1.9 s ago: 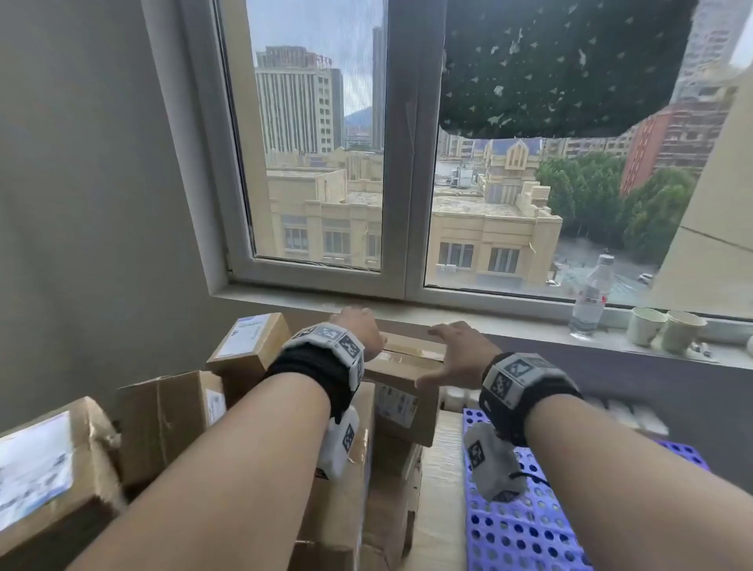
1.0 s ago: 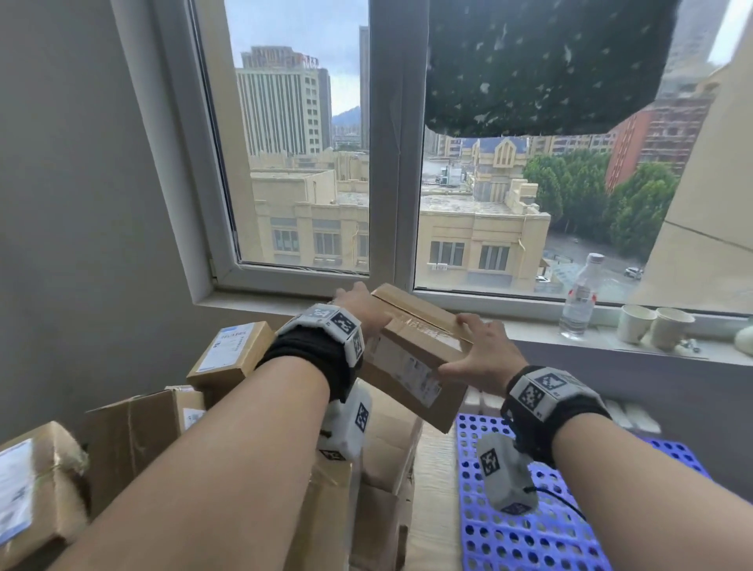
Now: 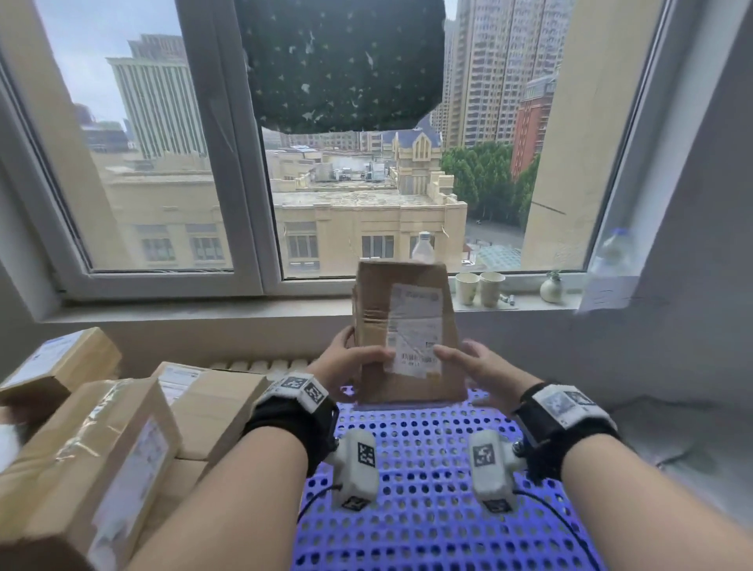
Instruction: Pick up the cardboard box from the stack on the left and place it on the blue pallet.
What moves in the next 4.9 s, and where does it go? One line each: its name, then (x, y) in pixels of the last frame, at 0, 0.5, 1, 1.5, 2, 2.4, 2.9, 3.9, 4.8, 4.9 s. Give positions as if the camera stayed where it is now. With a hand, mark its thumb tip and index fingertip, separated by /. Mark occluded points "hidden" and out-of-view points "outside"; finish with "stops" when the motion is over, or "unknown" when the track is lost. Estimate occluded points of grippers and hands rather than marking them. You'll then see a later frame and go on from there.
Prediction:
cardboard box with white label: (406, 333) (418, 432) (390, 403) (370, 428) (378, 431) stops
taped cardboard box with torn label: (85, 471) (85, 471) (85, 471) (85, 471) (85, 471) (85, 471) (85, 471) (101, 477) (138, 411) (162, 402)
left hand: (393, 358)/(370, 333) (397, 419)/(412, 356) (379, 390)/(369, 404) (353, 425)/(355, 425) (361, 427)/(362, 428) (360, 405)/(334, 416) (338, 398)/(336, 407) (138, 424)/(101, 405) (136, 366)/(113, 340) (151, 359)/(137, 339)
right hand: (424, 353)/(453, 347) (433, 425)/(414, 353) (398, 400)/(401, 419) (381, 417)/(378, 427) (391, 420)/(389, 433) (391, 406)/(403, 416) (376, 394)/(384, 390) (178, 426)/(176, 434) (221, 397)/(236, 416) (245, 385)/(260, 410)

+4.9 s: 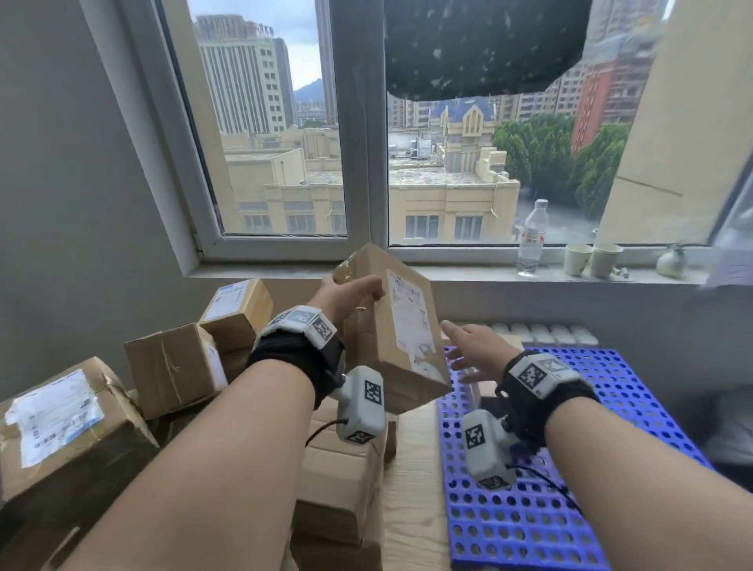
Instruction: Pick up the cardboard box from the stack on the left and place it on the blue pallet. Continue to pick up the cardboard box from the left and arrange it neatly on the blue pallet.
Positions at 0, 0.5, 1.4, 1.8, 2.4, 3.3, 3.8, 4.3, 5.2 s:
taped cardboard box with torn label: (392, 327) (491, 325) (587, 326) (572, 370) (568, 378) (568, 371) stops
left hand: (384, 292)/(347, 279) (473, 302)/(463, 301) (538, 299)/(515, 308) (491, 363)/(470, 369) (496, 368)/(487, 370) (488, 361)/(456, 358) (482, 347)/(476, 346) (413, 330)/(403, 330) (326, 396)/(303, 395)
right hand: (441, 322)/(444, 346) (521, 305)/(510, 335) (623, 325)/(614, 337) (598, 365)/(597, 376) (595, 377)/(592, 384) (589, 371)/(587, 371) (575, 342)/(569, 339) (485, 339)/(478, 342) (373, 408)/(384, 428)

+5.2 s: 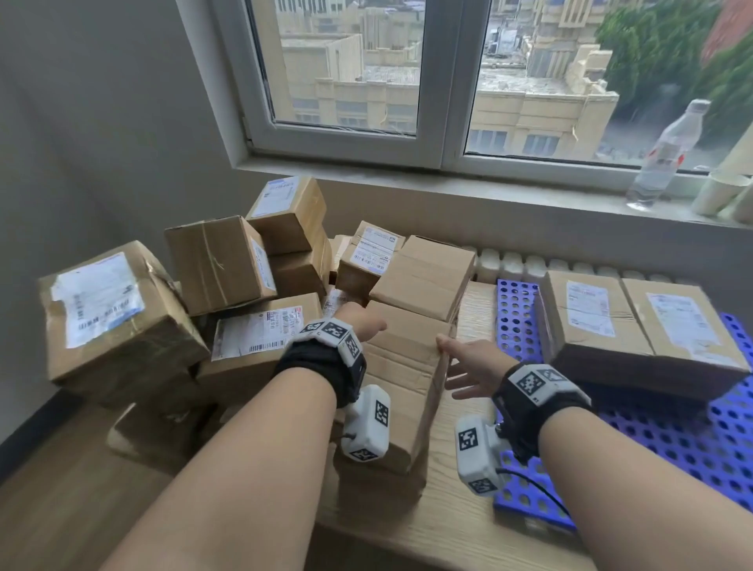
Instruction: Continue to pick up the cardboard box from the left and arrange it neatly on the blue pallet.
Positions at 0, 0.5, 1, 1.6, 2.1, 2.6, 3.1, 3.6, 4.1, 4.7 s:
creased cardboard box with white label: (406, 377) (403, 384) (468, 381) (653, 366) (704, 333) (636, 307) (605, 300) (626, 404) (629, 431) (612, 416)
left hand: (382, 320)/(355, 313) (387, 336)/(353, 332) (435, 334)/(414, 331) (644, 322)/(550, 286) (718, 296)/(649, 295) (653, 262)/(493, 217) (568, 262)/(511, 252) (568, 359)/(566, 370) (578, 397)/(582, 409) (571, 378)/(560, 395)
right hand: (434, 340)/(441, 363) (438, 328)/(436, 361) (498, 329)/(498, 348) (682, 301)/(671, 331) outside/(711, 285) (669, 264)/(639, 267) (668, 289)/(664, 276) (661, 391)/(642, 405) (661, 414)/(644, 427) (655, 389)/(645, 406)

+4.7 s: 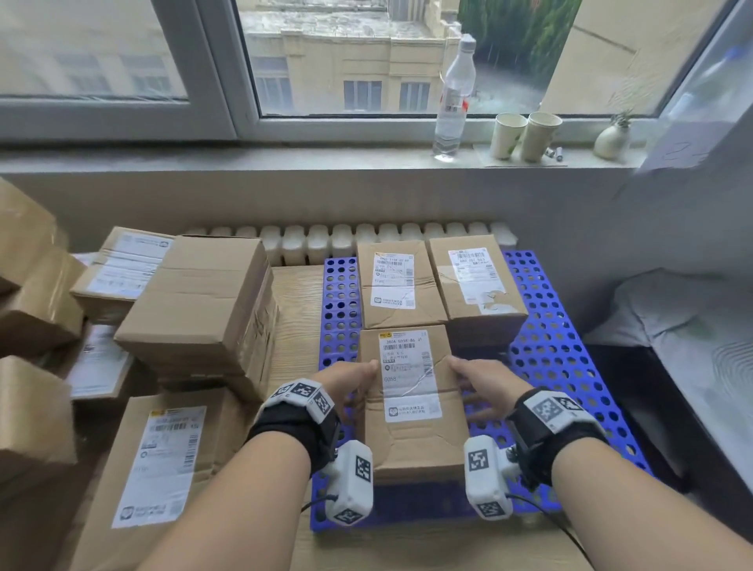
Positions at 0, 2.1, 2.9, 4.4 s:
cardboard box with white label: (198, 300) (198, 300) (188, 302) (228, 255)
left hand: (378, 365)/(375, 381) (209, 321)/(211, 322) (136, 317)/(145, 324) (151, 262)/(186, 278)
right hand: (448, 358)/(444, 374) (336, 305)/(331, 314) (216, 318)/(242, 328) (228, 274)/(269, 272)

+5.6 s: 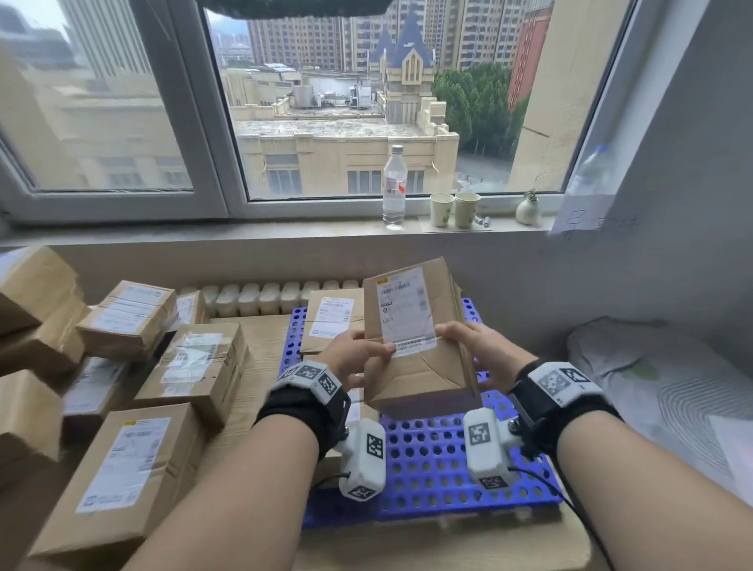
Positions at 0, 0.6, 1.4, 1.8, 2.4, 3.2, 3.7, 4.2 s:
cardboard box with white label: (418, 338) (425, 405) (414, 405) (414, 405) (410, 392) stops
cardboard box with white and yellow label: (127, 477) (127, 477) (127, 477) (127, 477) (127, 477) (127, 477) (127, 477) (148, 476)
left hand: (395, 353)/(386, 340) (331, 388)/(300, 376) (308, 412)/(303, 390) (310, 412)/(298, 396) (303, 385)/(296, 381) (126, 386)/(139, 385) (117, 430)/(110, 437) (141, 426)/(133, 452)
right hand: (430, 323)/(444, 334) (451, 402)/(448, 407) (430, 394)/(430, 401) (423, 390)/(434, 399) (414, 353)/(433, 344) (242, 354)/(250, 354) (184, 433)/(199, 445) (176, 433)/(199, 436)

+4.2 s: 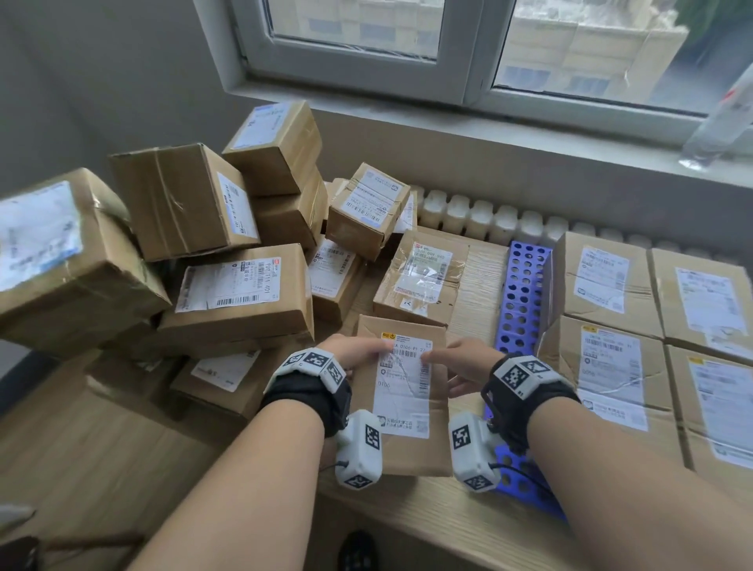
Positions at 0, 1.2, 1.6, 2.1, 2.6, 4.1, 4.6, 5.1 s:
cardboard box with white and yellow label: (400, 394) outside outside outside outside outside stops
left hand: (404, 344)/(368, 354) outside (639, 244)/(607, 244) (574, 283)/(555, 288) (565, 276)/(539, 286) (552, 363)/(527, 366) (551, 359)/(534, 360) (523, 303)/(500, 298)
right hand: (420, 356)/(433, 364) outside outside outside outside outside outside (672, 314)/(655, 323)

